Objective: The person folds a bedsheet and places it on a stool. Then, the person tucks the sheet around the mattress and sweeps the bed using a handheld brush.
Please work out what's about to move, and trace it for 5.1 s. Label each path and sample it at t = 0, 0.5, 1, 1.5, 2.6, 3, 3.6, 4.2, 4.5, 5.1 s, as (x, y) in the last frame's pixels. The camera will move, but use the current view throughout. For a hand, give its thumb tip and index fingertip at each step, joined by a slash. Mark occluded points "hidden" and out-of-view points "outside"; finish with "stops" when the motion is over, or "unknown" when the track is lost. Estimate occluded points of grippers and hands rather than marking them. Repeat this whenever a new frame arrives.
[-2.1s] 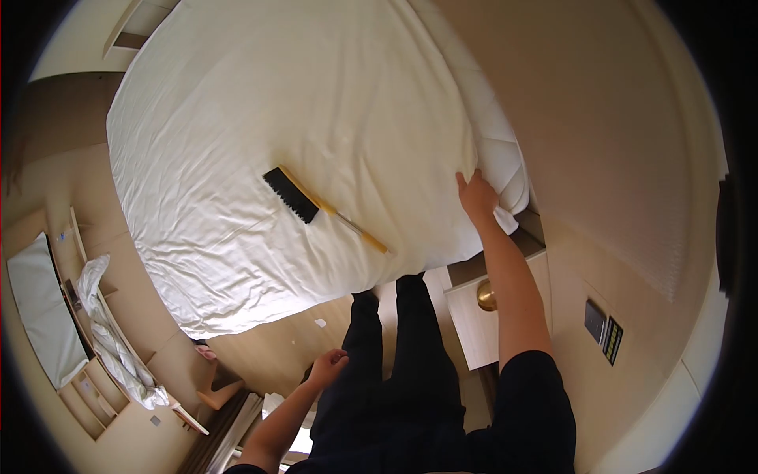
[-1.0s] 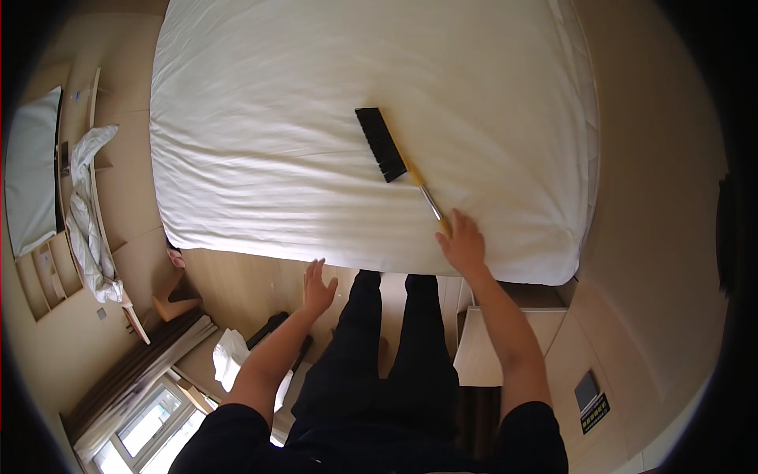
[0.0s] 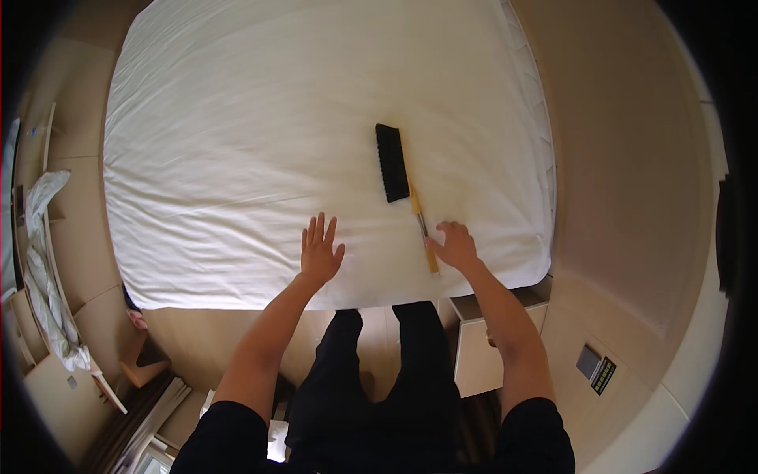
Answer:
yellow hand brush with black bristles: (410, 193) (410, 193) (410, 193) (410, 193) (416, 185) (300, 233) (369, 251) (386, 280) (543, 268) (440, 268)
white bed sheet: (329, 154) (368, 168) (400, 176) (379, 180) (299, 98) stops
left hand: (342, 247)/(333, 219) (365, 209)/(351, 191) (371, 209)/(358, 189) (381, 210)/(374, 192) (259, 302)/(242, 296) (267, 303)/(271, 300) (276, 345)/(281, 343) (317, 380)/(320, 378) (308, 413)/(310, 412) (313, 466)/(316, 464)
right hand: (436, 236)/(445, 226) (505, 98)/(521, 88) (518, 97)/(510, 84) (515, 104)/(513, 89) (417, 241)/(425, 233) (321, 280)/(321, 262) (392, 293)/(396, 288) (420, 309)/(423, 306) (534, 311)/(533, 310) (439, 319)/(450, 313)

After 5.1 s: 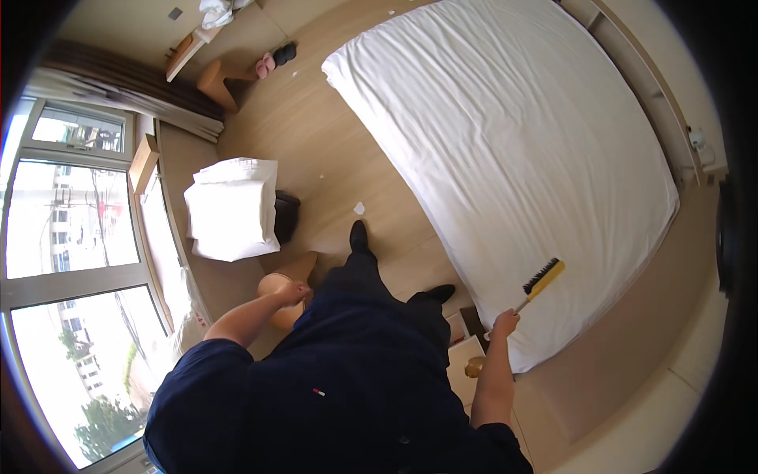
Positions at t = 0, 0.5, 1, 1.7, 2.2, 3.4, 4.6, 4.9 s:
yellow hand brush with black bristles: (532, 292) (356, 133) (429, 110) (411, 70) (313, 21) outside outside outside
left hand: (309, 292)/(307, 294) (250, 283)/(254, 286) (252, 221)/(254, 226) (224, 163)/(225, 169) (204, 82)/(205, 86) outside outside outside
right hand: (512, 307)/(511, 313) (350, 150)/(355, 153) (398, 110)/(400, 118) (381, 72)/(384, 77) (299, 25)/(305, 27) outside outside outside

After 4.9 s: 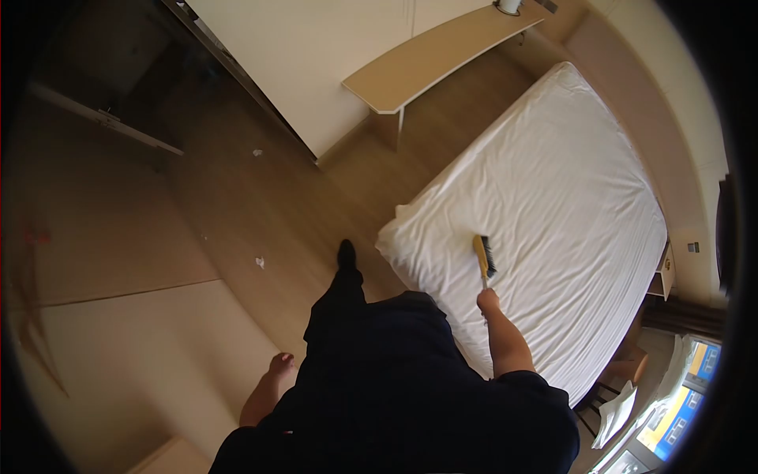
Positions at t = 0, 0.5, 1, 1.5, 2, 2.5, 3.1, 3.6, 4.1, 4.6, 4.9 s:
yellow hand brush with black bristles: (483, 267) (477, 252) (487, 239) (484, 228) (548, 138) (552, 122) (572, 85) (565, 90) (563, 91) (570, 86) (572, 84)
white bed sheet: (545, 225) (545, 225) (545, 225) (545, 225) (545, 225) (545, 225) (545, 225) (545, 225) (604, 109) (602, 107) (601, 116)
left hand: (292, 357)/(294, 360) (280, 174)/(279, 174) (383, 122)/(379, 121) (486, 80)/(483, 81) (532, 56)/(529, 57) (555, 49)/(553, 50) (502, 30)/(501, 33) (558, 50)/(558, 50) (577, 73)/(572, 71) (574, 66)/(570, 62) (577, 71)/(575, 66)
right hand: (482, 292)/(482, 294) (475, 270)/(474, 275) (480, 258)/(476, 259) (456, 226)/(453, 229) (532, 130)/(529, 133) (545, 118)/(542, 123) (568, 73)/(567, 75) (560, 76)/(560, 79) (559, 73)/(559, 77) (568, 69)/(568, 73) (570, 68)/(569, 72)

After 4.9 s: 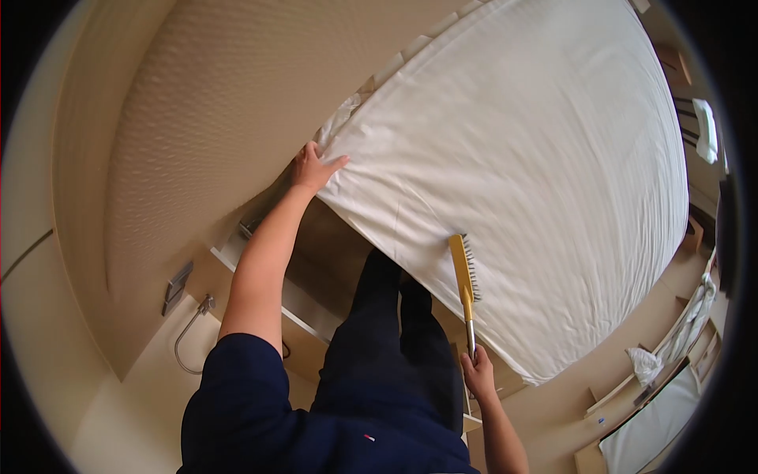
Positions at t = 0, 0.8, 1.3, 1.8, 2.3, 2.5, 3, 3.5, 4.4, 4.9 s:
yellow hand brush with black bristles: (467, 296) (451, 254) (532, 354) (498, 285) (556, 313) (555, 279) (543, 387) (508, 406) (538, 369) (549, 387)
white bed sheet: (521, 184) (534, 203) (506, 190) stops
left hand: (342, 160)/(316, 148) (357, 163)/(356, 139) (410, 222)/(409, 174) (439, 272)/(464, 233) (490, 283)/(511, 253) (501, 291)/(518, 259) (483, 323)/(503, 305) (460, 332)/(472, 320) (454, 352)/(449, 340) (509, 392)/(506, 384)
right hand: (465, 355)/(470, 350) (456, 312)/(455, 315) (512, 358)/(505, 359) (491, 327)/(485, 328) (533, 343)/(531, 340) (542, 313)/(535, 312) (527, 395)/(522, 393) (499, 408)/(493, 409) (522, 388)/(520, 387) (532, 403)/(529, 402)

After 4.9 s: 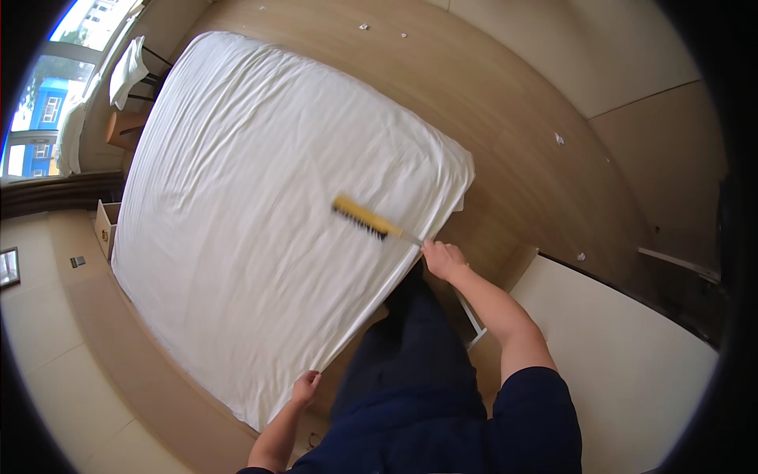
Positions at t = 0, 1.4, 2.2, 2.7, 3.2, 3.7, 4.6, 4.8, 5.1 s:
yellow hand brush with black bristles: (387, 228) (566, 104) outside outside outside (188, 42) (208, 105) (233, 58) (176, 142)
right hand: (433, 245)/(440, 244) (593, 127)/(594, 133) outside outside outside (194, 11)/(197, 12) (196, 79)/(195, 80) (209, 49)/(206, 51) (182, 114)/(180, 114)

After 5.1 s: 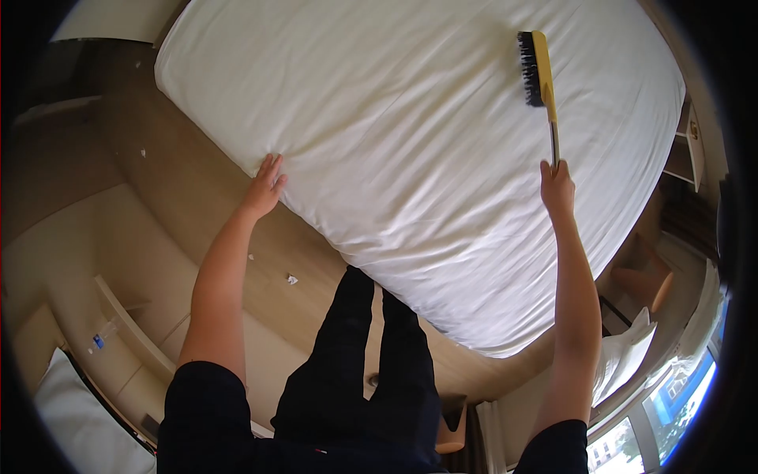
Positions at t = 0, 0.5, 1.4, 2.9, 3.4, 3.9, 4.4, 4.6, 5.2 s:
yellow hand brush with black bristles: (547, 101) (440, 229) (586, 238) (290, 160) (400, 201) (531, 401) (526, 313) stops
white bed sheet: (432, 142) (432, 142) (432, 142) (432, 142) (432, 142) (432, 142) (432, 142) (470, 165) (466, 168)
left hand: (285, 177)/(280, 157) (295, 174)/(288, 149) (345, 226)/(349, 183) (303, 349)/(302, 348) (299, 344)/(297, 339) (352, 317)/(346, 310) (445, 319)/(454, 297) (442, 303)/(450, 279) (443, 301)/(454, 278)
right hand: (538, 167)/(546, 176) (490, 289)/(494, 289) (567, 290)/(564, 301) (353, 206)/(360, 209) (409, 268)/(413, 272) (491, 397)/(484, 396) (504, 343)/(515, 341) (522, 354)/(520, 357) (515, 358)/(510, 353)

